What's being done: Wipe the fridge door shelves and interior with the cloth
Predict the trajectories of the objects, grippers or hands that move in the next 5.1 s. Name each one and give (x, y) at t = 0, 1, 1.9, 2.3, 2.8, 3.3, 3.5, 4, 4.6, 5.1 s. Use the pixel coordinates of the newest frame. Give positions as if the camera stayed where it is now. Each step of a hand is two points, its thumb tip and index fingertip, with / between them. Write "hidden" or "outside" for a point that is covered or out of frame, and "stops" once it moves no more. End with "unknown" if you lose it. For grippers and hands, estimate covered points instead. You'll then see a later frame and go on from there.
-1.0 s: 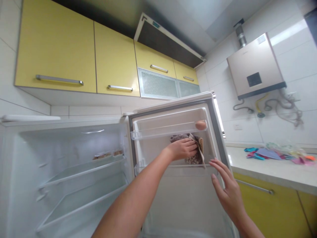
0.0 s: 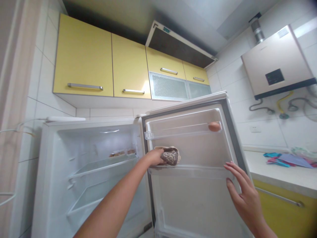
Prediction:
brown patterned cloth: (168, 157) (216, 166) (168, 164) (176, 162) (171, 154) (178, 152) (198, 151) (204, 150) (113, 170) (134, 158)
left hand: (165, 163)/(164, 156) (225, 164)/(216, 166) (163, 168)/(166, 166) (176, 157)/(178, 157) (164, 154)/(170, 153) (172, 149)/(174, 148) (190, 148)/(192, 147) (201, 151)/(199, 144) (117, 166)/(115, 161) (128, 154)/(129, 153)
right hand: (228, 180)/(225, 167) (224, 181)/(230, 164) (226, 182)/(226, 167) (226, 181)/(226, 165) (225, 180)/(226, 165) (224, 178)/(226, 165) (223, 178)/(225, 165) (223, 178)/(226, 164) (230, 165)/(228, 156) (223, 128)/(227, 118)

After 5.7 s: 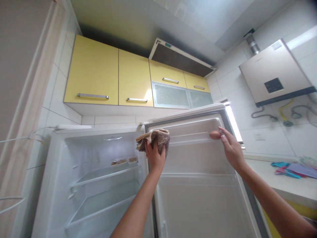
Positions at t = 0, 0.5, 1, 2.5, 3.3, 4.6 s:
brown patterned cloth: (154, 139) (203, 134) (186, 139) (184, 150) hidden (182, 136)
left hand: (163, 146)/(157, 139) (209, 151)/(215, 142) (187, 150)/(191, 140) (178, 140)/(182, 141) unknown
right hand: (222, 136)/(219, 128) (230, 133)/(219, 130) (232, 133)/(219, 130) (228, 133)/(219, 129) (225, 135)/(219, 129) (186, 139)/(181, 137)

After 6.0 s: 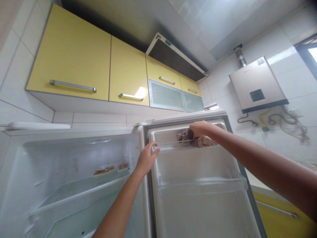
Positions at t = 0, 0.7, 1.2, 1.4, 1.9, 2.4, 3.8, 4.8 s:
brown patterned cloth: (194, 137) (208, 135) (184, 139) (169, 142) (177, 142) (201, 139) (204, 136) outside
left hand: (158, 149)/(158, 145) (158, 148)/(159, 145) (159, 149)/(159, 143) (159, 149)/(157, 140) (158, 150)/(155, 139) (158, 150)/(157, 141) (158, 149)/(156, 142) unknown
right hand: (195, 139)/(194, 134) (210, 135)/(208, 131) (180, 142)/(180, 135) (167, 143)/(168, 138) (180, 143)/(173, 143) (201, 138)/(194, 139) (204, 132)/(198, 131) (120, 233)/(124, 204)

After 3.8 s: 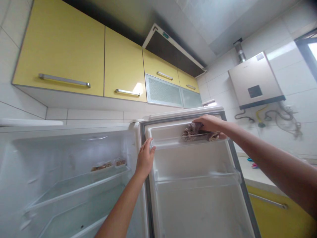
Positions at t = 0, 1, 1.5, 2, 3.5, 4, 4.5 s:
brown patterned cloth: (201, 132) outside outside outside outside outside outside
right hand: (200, 128)/(195, 127) (115, 228)/(120, 201) (118, 236)/outside outside (113, 224)/(111, 224) (116, 230)/(112, 231) outside

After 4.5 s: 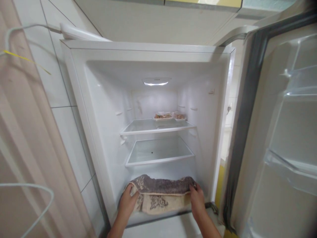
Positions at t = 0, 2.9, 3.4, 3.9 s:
brown patterned cloth: (161, 193) (163, 213) (153, 195) (164, 192)
right hand: (190, 186)/(190, 181) (172, 197)/(170, 194) (167, 177)/(166, 174) (154, 193)/(160, 181)

